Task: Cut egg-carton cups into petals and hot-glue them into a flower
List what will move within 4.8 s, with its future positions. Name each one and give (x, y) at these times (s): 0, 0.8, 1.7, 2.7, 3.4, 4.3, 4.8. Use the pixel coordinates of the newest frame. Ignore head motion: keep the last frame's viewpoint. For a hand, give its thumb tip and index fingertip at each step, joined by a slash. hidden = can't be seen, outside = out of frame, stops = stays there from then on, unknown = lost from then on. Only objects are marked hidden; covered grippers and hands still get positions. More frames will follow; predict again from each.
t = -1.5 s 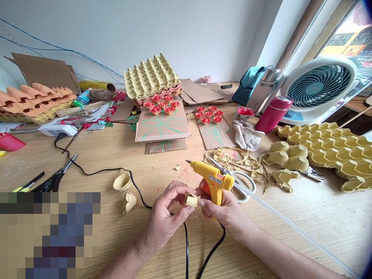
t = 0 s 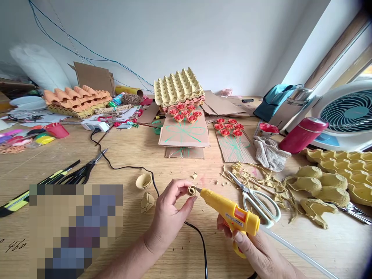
yellow hot glue gun: (231, 214) (229, 215) (231, 216) (230, 216) (232, 206) (229, 195) (230, 197)
rolled egg-carton flower bud: (191, 191) (192, 190) (191, 189) (191, 192) (192, 192) (205, 209) (211, 216)
left hand: (192, 196)/(192, 188) (192, 195)/(194, 191) (194, 194)/(196, 185) (191, 194)/(194, 188) (192, 196)/(195, 188) (202, 207)/(207, 209) (209, 215)/(214, 218)
right hand: (232, 234)/(214, 222) (230, 233)/(220, 237) (232, 235)/(225, 237) (232, 236)/(224, 238) (230, 221)/(219, 222) (225, 204)/(214, 212) (219, 215)/(217, 207)

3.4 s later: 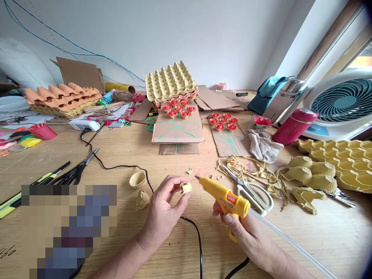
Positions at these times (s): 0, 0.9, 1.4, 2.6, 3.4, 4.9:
yellow hot glue gun: (226, 199) (223, 189) stops
rolled egg-carton flower bud: (186, 188) (198, 204) (205, 210) (205, 210) (206, 214) (198, 202)
left hand: (186, 191)/(189, 184) (196, 202)/(201, 204) (203, 209)/(207, 212) (204, 211)/(209, 209) (205, 214)/(211, 212) (198, 205)/(201, 201)
right hand: (224, 214)/(214, 215) (219, 198)/(209, 206) (213, 209)/(211, 201) (213, 210)/(213, 202) (212, 212)/(212, 202) (224, 193)/(213, 190)

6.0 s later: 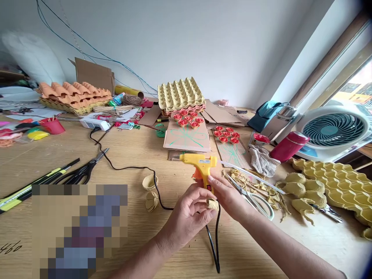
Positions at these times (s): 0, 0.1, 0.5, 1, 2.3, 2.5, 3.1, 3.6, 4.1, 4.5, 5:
yellow hot glue gun: (201, 164) (191, 162) (159, 132) (158, 133) (183, 152) (184, 155) (181, 158) (179, 155) (184, 158) stops
rolled egg-carton flower bud: (213, 205) (210, 203) (171, 171) (171, 167) (194, 187) (195, 190) (191, 186) (187, 182) (208, 202) (212, 208) (211, 208)
left hand: (216, 209)/(214, 202) (213, 207)/(213, 200) (176, 173)/(173, 165) (175, 170)/(172, 164) (197, 188)/(194, 185) (199, 191)/(195, 189) (196, 185)/(192, 187) (187, 184)/(189, 180) (205, 203)/(210, 201) (209, 207)/(216, 209) (209, 210)/(214, 212)
right hand: (208, 175)/(198, 173) (203, 173)/(190, 173) (183, 169)/(182, 165) (194, 162)/(189, 163) (201, 179)/(190, 186) (203, 176)/(192, 188) (184, 169)/(188, 179) (183, 162)/(186, 169) (217, 201)/(208, 200) (221, 207)/(213, 205) (219, 208)/(214, 207)

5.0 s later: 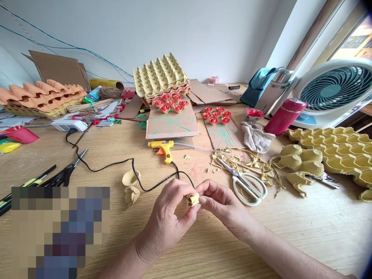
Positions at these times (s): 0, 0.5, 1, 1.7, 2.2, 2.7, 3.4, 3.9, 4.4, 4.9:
rolled egg-carton flower bud: (193, 199) (194, 201) (194, 202) (194, 202) (194, 203) (193, 200) (198, 204) (199, 206) stops
left hand: (193, 201)/(196, 202) (194, 200)/(198, 203) (194, 202)/(199, 203) (194, 201)/(200, 204) (195, 201)/(200, 204) (196, 199)/(199, 201) (199, 208)/(199, 202) (201, 217)/(201, 203) (198, 212)/(202, 206) (198, 211)/(204, 207)
right hand: (199, 199)/(196, 197) (200, 198)/(196, 197) (200, 200)/(197, 198) (200, 199)/(198, 199) (200, 201)/(199, 198) (201, 200)/(199, 195) (216, 179)/(213, 178) (221, 176)/(217, 176) (227, 191)/(227, 192) (245, 171)/(245, 172)

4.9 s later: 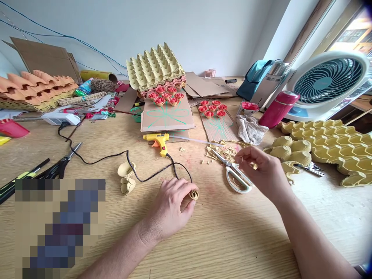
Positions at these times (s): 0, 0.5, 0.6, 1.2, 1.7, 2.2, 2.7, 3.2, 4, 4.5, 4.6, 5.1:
rolled egg-carton flower bud: (194, 195) (198, 198) (198, 198) (199, 198) (198, 194) (196, 191) (200, 195) (199, 198) (198, 196) (196, 200) (196, 200) (179, 191)
left hand: (192, 199)/(197, 195) (197, 201)/(199, 199) (197, 201)/(202, 199) (198, 200)/(199, 199) (192, 198)/(202, 193) (190, 195)/(200, 188) (195, 199)/(202, 193) (197, 199)/(202, 201) (196, 199)/(203, 200) (198, 205)/(201, 204) (196, 204)/(200, 203) (179, 193)/(182, 193)
right hand: (236, 160)/(236, 161) (232, 163)/(229, 165) (230, 165)/(226, 167) (208, 199)/(201, 196) (216, 180)/(214, 179) (224, 173)/(221, 174) (203, 200)/(201, 193) (203, 203)/(200, 196) (201, 202)/(200, 194) (230, 171)/(228, 171) (232, 171)/(233, 171) (235, 174)/(238, 177)

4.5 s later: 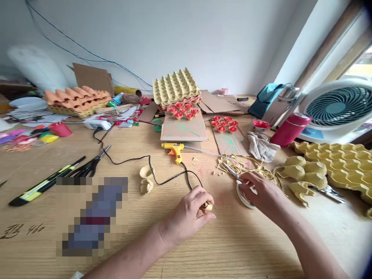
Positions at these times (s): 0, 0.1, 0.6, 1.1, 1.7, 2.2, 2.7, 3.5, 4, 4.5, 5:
rolled egg-carton flower bud: (208, 207) (207, 208) (191, 198) (178, 198) (175, 197) stops
nested egg-carton petal cups: (146, 186) (146, 186) (146, 186) (146, 186) (148, 184) (149, 182) (149, 181) (206, 208) (205, 203) (206, 204) (208, 208)
yellow egg-carton cup: (146, 172) (146, 172) (146, 172) (146, 172) (146, 172) (146, 171) (147, 169) (154, 164) stops
left hand: (209, 213)/(212, 212) (206, 212)/(211, 211) (191, 199)/(194, 199) (178, 197)/(179, 196) (169, 187)/(162, 182) (154, 187)/(143, 175) (154, 182)/(148, 174) (212, 216)/(216, 193) (206, 213)/(211, 195) (207, 216)/(211, 194) (207, 219)/(212, 200)
right hand: (241, 184)/(238, 184) (243, 185)/(243, 185) (246, 188)/(249, 192) (247, 188)/(248, 185) (247, 185)/(248, 181) (248, 184)/(249, 180) (253, 184)/(254, 180) (210, 204)/(208, 202) (212, 201)/(210, 204) (212, 200)/(211, 200) (215, 199)/(214, 203)

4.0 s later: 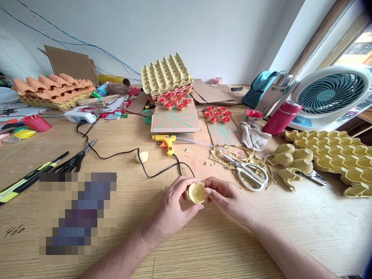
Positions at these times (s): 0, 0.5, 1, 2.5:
right hand: (203, 190)/(201, 194) (203, 190)/(203, 190) (206, 189)/(205, 193) (209, 184)/(208, 185)

